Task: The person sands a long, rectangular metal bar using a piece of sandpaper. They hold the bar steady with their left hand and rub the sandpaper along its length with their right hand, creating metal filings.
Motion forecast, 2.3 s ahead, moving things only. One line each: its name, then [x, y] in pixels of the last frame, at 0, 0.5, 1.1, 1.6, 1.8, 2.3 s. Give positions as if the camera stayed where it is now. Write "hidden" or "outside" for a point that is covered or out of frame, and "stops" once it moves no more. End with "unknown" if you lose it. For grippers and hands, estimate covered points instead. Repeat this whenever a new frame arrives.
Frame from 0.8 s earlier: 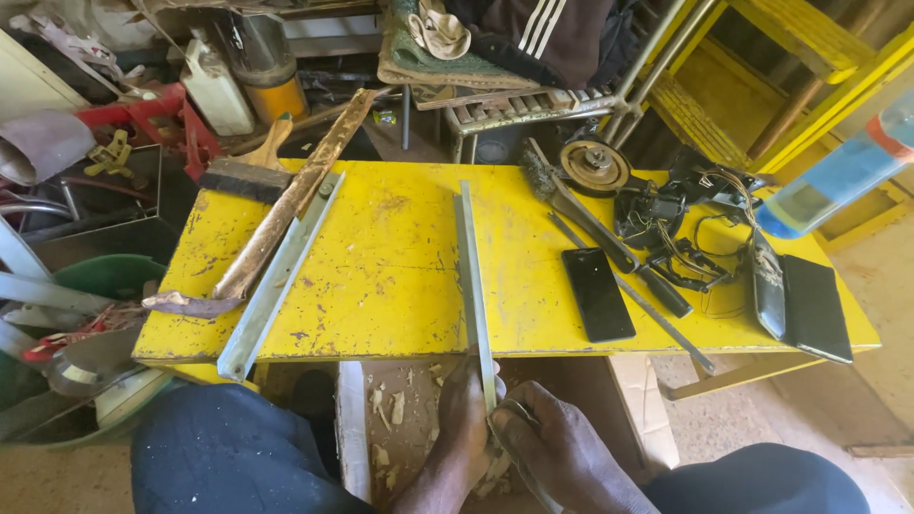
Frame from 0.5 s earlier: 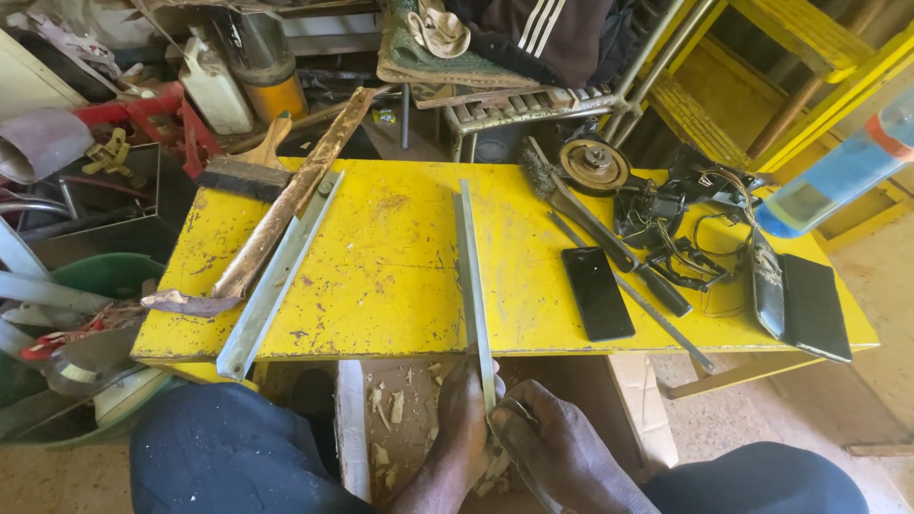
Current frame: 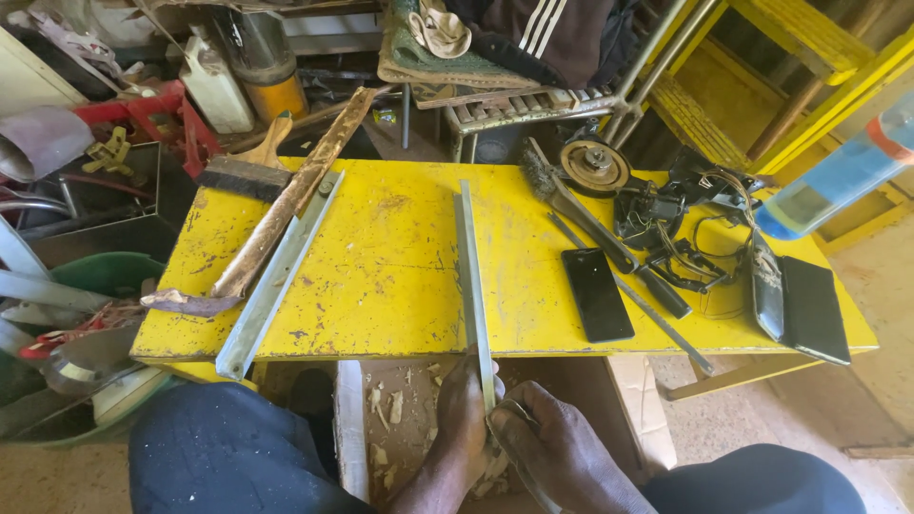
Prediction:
piece of sandpaper: [517, 457] [518, 459] [526, 471] [516, 430] stops

